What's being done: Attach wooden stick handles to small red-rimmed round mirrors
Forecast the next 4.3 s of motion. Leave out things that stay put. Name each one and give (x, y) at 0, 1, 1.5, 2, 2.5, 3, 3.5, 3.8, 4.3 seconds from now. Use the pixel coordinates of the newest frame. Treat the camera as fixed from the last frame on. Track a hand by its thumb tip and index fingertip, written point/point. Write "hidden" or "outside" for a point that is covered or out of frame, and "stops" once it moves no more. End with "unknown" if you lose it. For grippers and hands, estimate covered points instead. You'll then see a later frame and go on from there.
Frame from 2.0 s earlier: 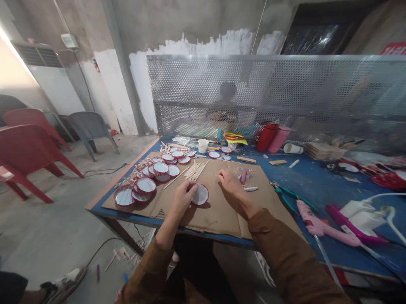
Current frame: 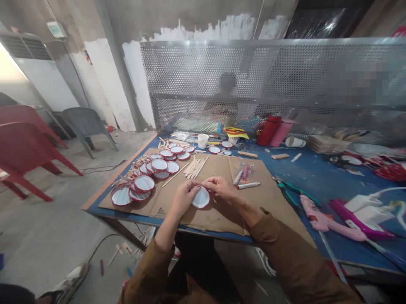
small red-rimmed round mirror: (200, 198) (202, 196) (199, 192) (195, 189) (192, 186) (191, 186) (196, 189) (197, 192) (198, 194)
left hand: (199, 187)/(201, 187) (200, 186)/(199, 187) (193, 184)/(195, 185) (188, 182)/(189, 181) (183, 180)/(183, 180) (182, 180)/(183, 181) (193, 186)/(192, 180) (196, 183)/(194, 181) (197, 185)/(197, 186)
right hand: (202, 184)/(204, 190) (211, 170)/(214, 177) (203, 186)/(208, 189) (200, 189)/(204, 193) (195, 196)/(199, 198) (201, 187)/(205, 188) (202, 185)/(202, 187) (202, 188)/(202, 188) (244, 169)/(242, 174)

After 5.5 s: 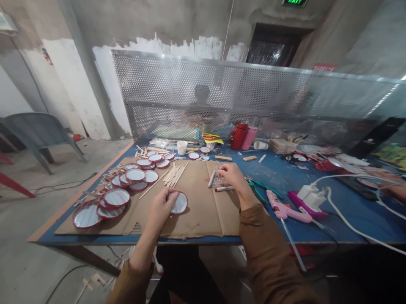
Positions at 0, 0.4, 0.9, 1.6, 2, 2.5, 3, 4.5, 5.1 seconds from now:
small red-rimmed round mirror: (178, 203) (179, 204) (182, 208) (179, 211) (178, 206) (170, 197) (170, 196) (173, 200) (172, 200)
left hand: (179, 193)/(178, 194) (178, 194)/(179, 195) (183, 198)/(180, 189) (181, 199)/(182, 199) (177, 194)/(177, 195) (163, 189)/(164, 189) (163, 188)/(162, 188) (166, 187)/(168, 189) (165, 187)/(167, 189)
right hand: (219, 172)/(219, 175) (202, 178)/(201, 180) (185, 187)/(187, 191) (181, 190)/(185, 193) (182, 187)/(187, 188) (176, 206)/(179, 207) (178, 196)/(182, 196) stops

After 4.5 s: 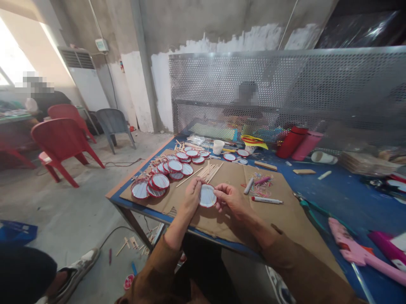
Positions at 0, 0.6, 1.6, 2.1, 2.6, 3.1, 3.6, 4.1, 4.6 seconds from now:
small red-rimmed round mirror: (207, 196) (207, 196) (206, 195) (203, 195) (205, 195) (207, 196) (211, 192) (214, 198) (214, 204)
left hand: (202, 182)/(204, 184) (202, 182)/(202, 184) (200, 182)/(201, 183) (197, 181)/(198, 183) (200, 181)/(201, 183) (204, 181)/(203, 184) (208, 184)/(208, 184) (213, 190)/(212, 190) (214, 194)/(213, 193)
right hand: (213, 190)/(214, 193) (212, 190)/(214, 194) (210, 195)/(211, 196) (207, 205)/(207, 204) (208, 210)/(206, 206) (212, 193)/(213, 197) (216, 190)/(217, 193) (217, 190)/(219, 196) (217, 194)/(219, 198)

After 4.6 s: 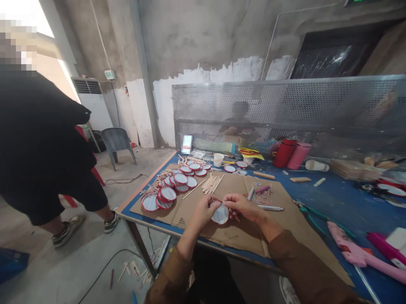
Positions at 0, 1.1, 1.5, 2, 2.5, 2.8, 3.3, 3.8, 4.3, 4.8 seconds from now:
right hand: (222, 203)/(224, 207) (271, 179)/(268, 182) (266, 186)/(261, 186) (257, 186)/(256, 190) (268, 187)/(265, 190) (262, 187)/(259, 190) (248, 193)/(248, 196) (250, 188)/(249, 189) (248, 195)/(248, 197) (231, 187)/(231, 188)

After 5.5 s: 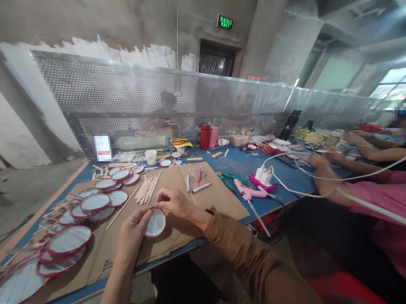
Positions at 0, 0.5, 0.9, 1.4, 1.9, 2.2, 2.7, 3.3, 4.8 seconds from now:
small red-rimmed round mirror: (155, 222) (157, 224) (157, 219) (155, 219) (157, 219) (154, 218) (154, 218) (153, 218) (160, 210)
left hand: (154, 211)/(154, 208) (157, 211)/(156, 211) (148, 209)/(150, 209) (146, 210)/(148, 209) (147, 211)/(150, 210) (145, 209)/(147, 208) (143, 210)/(146, 209) (143, 210)/(146, 210) (147, 207)/(149, 205)
right hand: (154, 207)/(159, 204) (157, 204)/(158, 200) (166, 203)/(169, 205) (165, 220)/(168, 224) (163, 219)/(166, 223) (161, 220)/(164, 225) (162, 217)/(164, 219) (164, 214)/(167, 216) (166, 207)/(168, 209)

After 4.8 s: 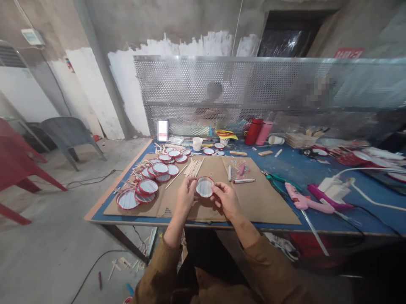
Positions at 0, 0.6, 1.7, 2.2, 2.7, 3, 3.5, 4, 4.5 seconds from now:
small red-rimmed round mirror: (205, 187) (205, 188) (206, 185) (176, 188) stops
thin wooden stick: hidden hidden hidden hidden hidden (199, 183) (200, 192) (205, 195) (205, 198)
left hand: (196, 181)/(197, 180) (199, 185)/(198, 182) (175, 178)/(177, 177) (186, 181)/(189, 184) (207, 191)/(207, 196) (198, 182)/(196, 180) (201, 186)/(200, 185) (206, 189)/(205, 196) (206, 192)/(206, 198)
right hand: (212, 185)/(212, 188) (211, 186)/(211, 189) (208, 182)/(212, 183) (193, 170)/(192, 172) unknown

